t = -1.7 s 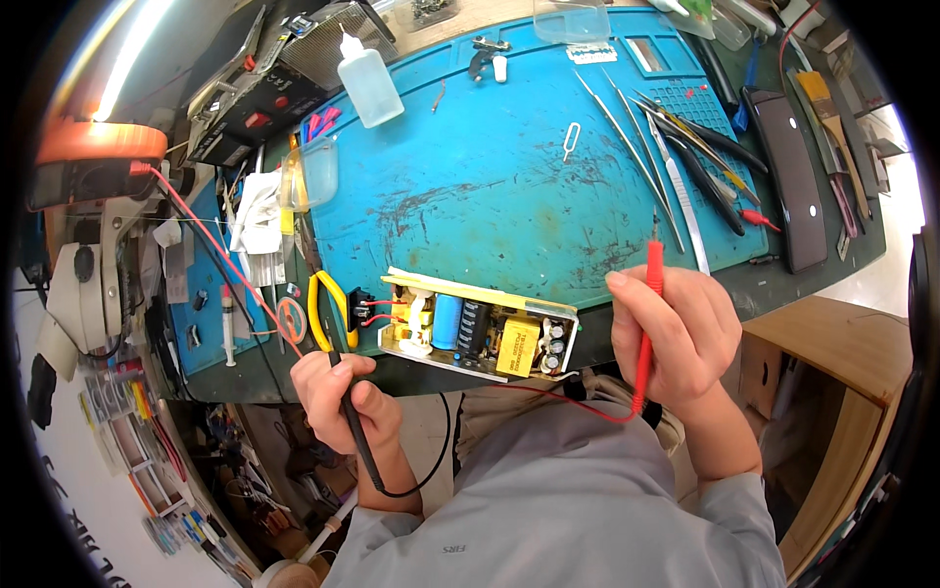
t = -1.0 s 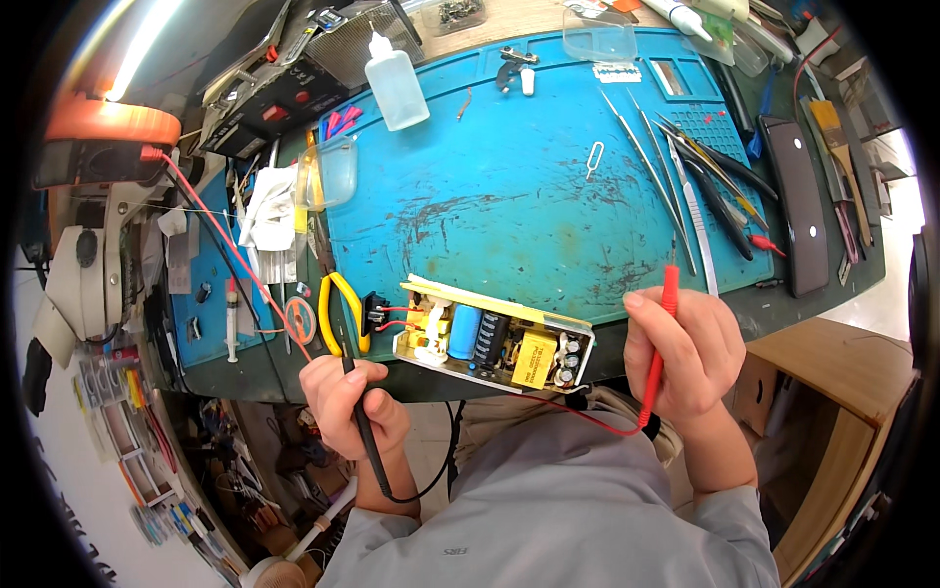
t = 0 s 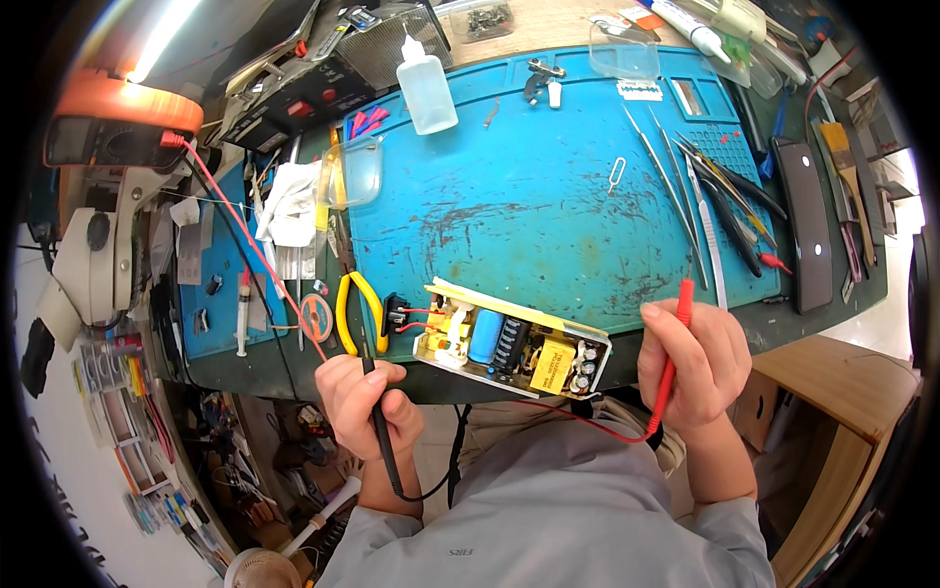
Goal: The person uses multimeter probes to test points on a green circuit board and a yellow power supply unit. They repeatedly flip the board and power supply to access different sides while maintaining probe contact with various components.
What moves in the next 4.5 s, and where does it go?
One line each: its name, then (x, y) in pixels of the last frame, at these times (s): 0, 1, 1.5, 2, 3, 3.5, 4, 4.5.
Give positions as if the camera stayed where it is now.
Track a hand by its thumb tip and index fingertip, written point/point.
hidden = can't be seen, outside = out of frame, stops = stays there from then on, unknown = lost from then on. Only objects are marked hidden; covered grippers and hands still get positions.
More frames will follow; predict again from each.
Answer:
black multimeter probe: (379, 419) (383, 422) (385, 423) (381, 423) (375, 420) (379, 417) (381, 364) (400, 345)
left hand: (400, 397)/(376, 372) (411, 400)/(381, 374) (416, 394)/(389, 377) (409, 402)/(382, 376) (388, 388)/(367, 367) (385, 366)/(365, 359) (397, 337)/(372, 304) (397, 332)/(379, 289)

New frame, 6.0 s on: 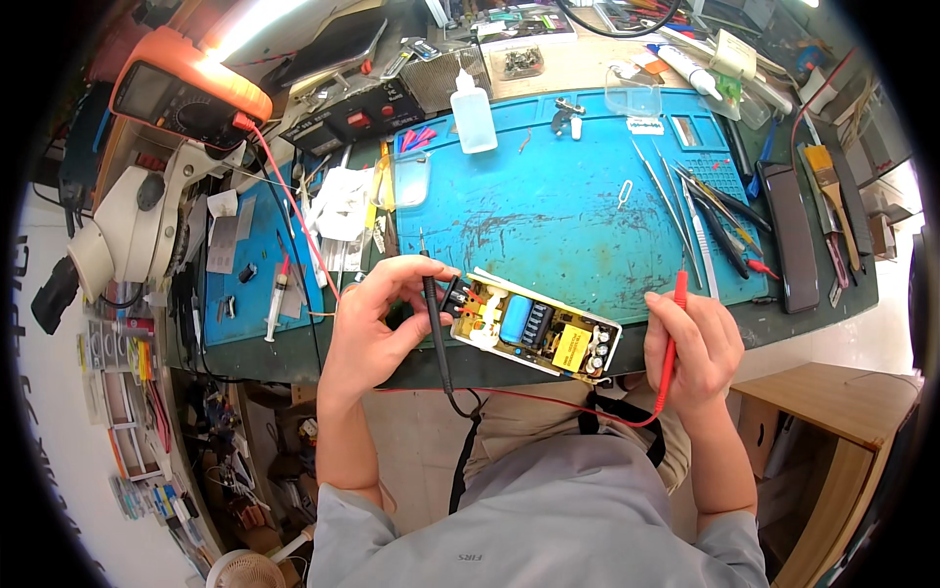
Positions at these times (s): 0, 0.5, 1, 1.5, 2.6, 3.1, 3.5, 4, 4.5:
black multimeter probe: (436, 326) (433, 326) (413, 369) (355, 381) (377, 359) (384, 358) (390, 371) (398, 363) (422, 353)
left hand: (436, 320)/(436, 268) (418, 312)/(417, 270) (443, 331)/(438, 334) (359, 342)/(351, 317) (375, 303)/(368, 290) (389, 299)/(383, 289) (395, 307)/(390, 294) (404, 303)/(396, 290) (424, 309)/(411, 294)

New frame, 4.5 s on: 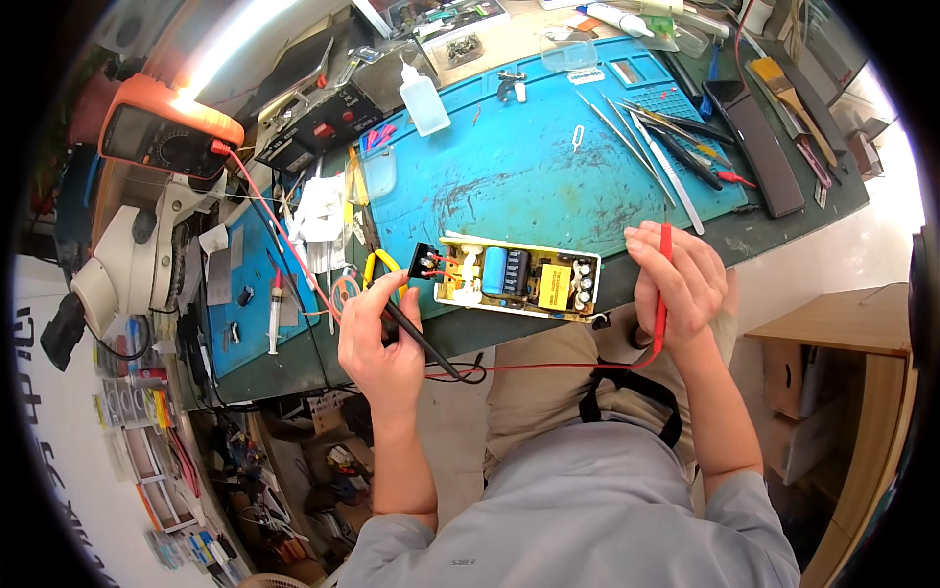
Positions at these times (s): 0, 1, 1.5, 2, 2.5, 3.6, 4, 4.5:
red multimeter probe: (664, 285) (661, 290) (661, 290) (661, 291) (662, 291) (663, 293) (700, 319) (675, 303)
black multimeter probe: (416, 334) (406, 336) (391, 337) (395, 337) (389, 340) (351, 367) stops
left hand: (412, 292)/(395, 277) (403, 293)/(384, 278) (396, 286)/(376, 280) (398, 286)/(382, 280) (392, 285)/(376, 281) (347, 314)/(333, 285) (347, 309)/(334, 281) (351, 306)/(339, 280)

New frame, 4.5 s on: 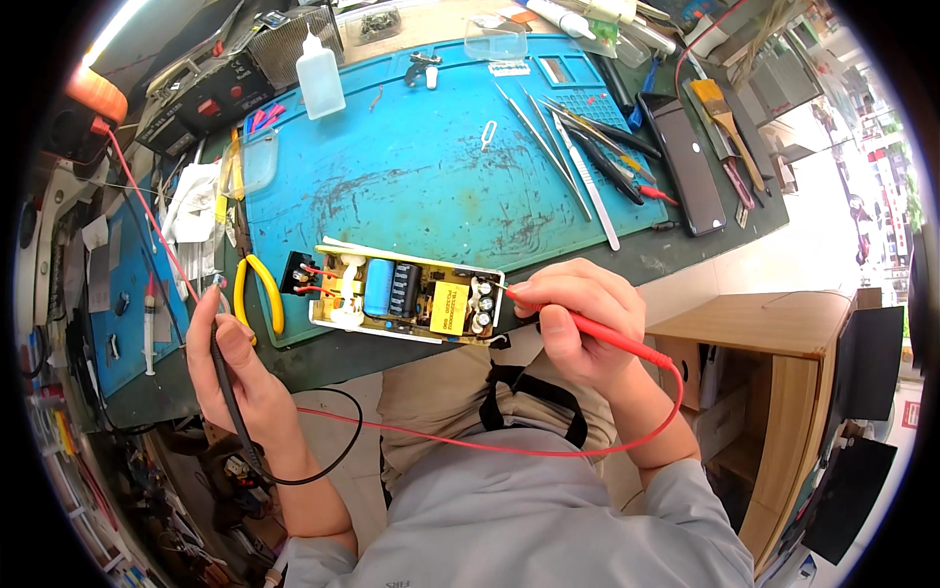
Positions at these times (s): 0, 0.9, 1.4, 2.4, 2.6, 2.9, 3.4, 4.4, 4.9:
red multimeter probe: (587, 325) (586, 325) (592, 328) (590, 332) (599, 332) (600, 327) (591, 338) (543, 346) (550, 346)
left hand: (222, 324)/(210, 290) (222, 321)/(210, 287) (221, 320)/(211, 286) (216, 329)/(205, 294) (215, 335)/(203, 298) (217, 347)/(202, 309) (229, 362)/(207, 325) (227, 373)/(195, 341) (233, 374)/(199, 339)
right hand: (533, 305)/(524, 288) (537, 302)/(525, 284) (539, 305)/(527, 287) (544, 308)/(531, 289) (551, 313)/(538, 295) (564, 318)/(546, 294) (576, 343)/(555, 303) (507, 341)/(485, 347) (504, 341)/(490, 347)

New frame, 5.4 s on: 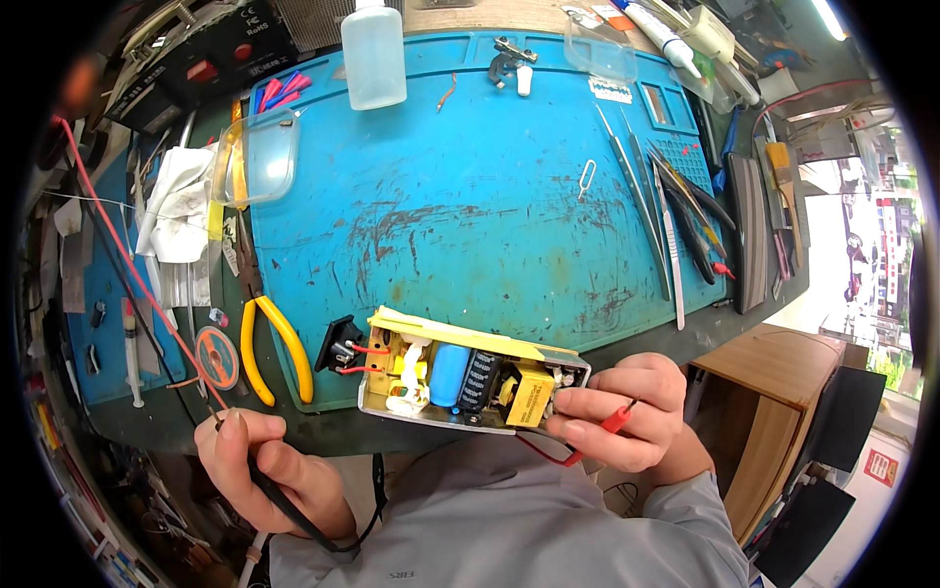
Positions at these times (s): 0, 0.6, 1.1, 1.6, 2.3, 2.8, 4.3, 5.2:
red multimeter probe: (613, 422) (597, 442) (600, 441) (687, 407) (587, 399) (617, 373) (640, 306) (696, 339)
black multimeter probe: (276, 494) (277, 488) (281, 490) (275, 471) (264, 439) (275, 445) (278, 453) (278, 453)
power supply circuit board: (470, 378) (469, 376) (473, 375) (473, 375) (474, 363) (471, 340) (516, 258) (493, 296)
left hand: (265, 451)/(213, 399) (265, 438)/(220, 386) (264, 433)/(218, 382) (251, 399)/(222, 356) (247, 369)/(223, 329) (254, 372)/(230, 330) (258, 379)/(237, 338) (258, 379)/(234, 345)
right hand: (560, 406)/(559, 420) (551, 414)/(551, 442) (554, 414)/(564, 441) (636, 378)/(656, 352) (539, 399)/(572, 381) (559, 380)/(598, 336) (566, 318)/(627, 232) (658, 307)/(678, 252)

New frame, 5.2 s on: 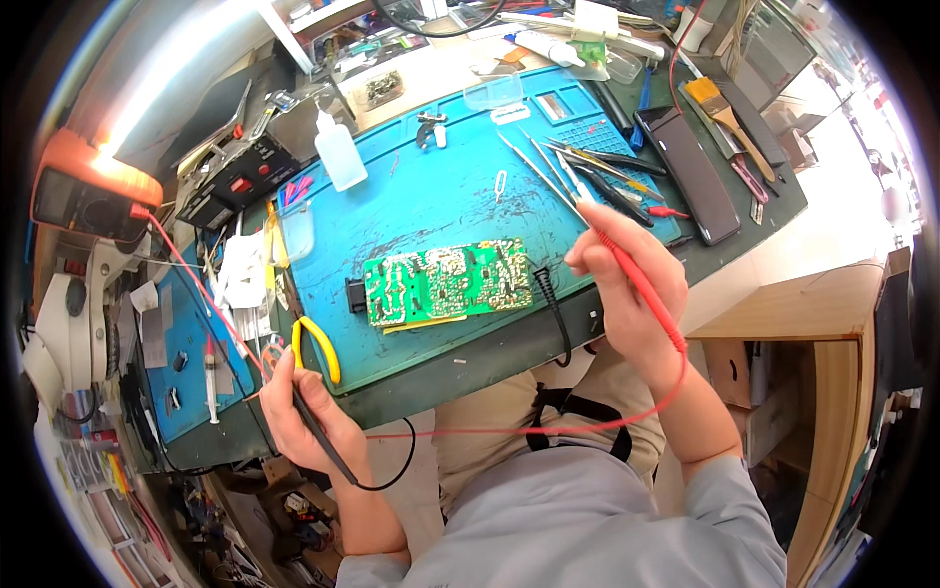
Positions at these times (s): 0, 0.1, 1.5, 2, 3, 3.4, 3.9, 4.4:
red multimeter probe: (630, 270) (632, 269) (604, 261) (604, 260) (602, 259) (605, 253) stops
black multimeter probe: (317, 428) (318, 429) (460, 392) (468, 388) (466, 384) (476, 375) (479, 372) (468, 374)
left hand: (303, 371)/(286, 348) (303, 372)/(284, 349) (491, 340)/(483, 316) (497, 334)/(490, 311) (496, 329)/(490, 310) stops
right hand: (581, 255)/(576, 205) (580, 256)/(579, 205) (554, 250)/(540, 260) unknown

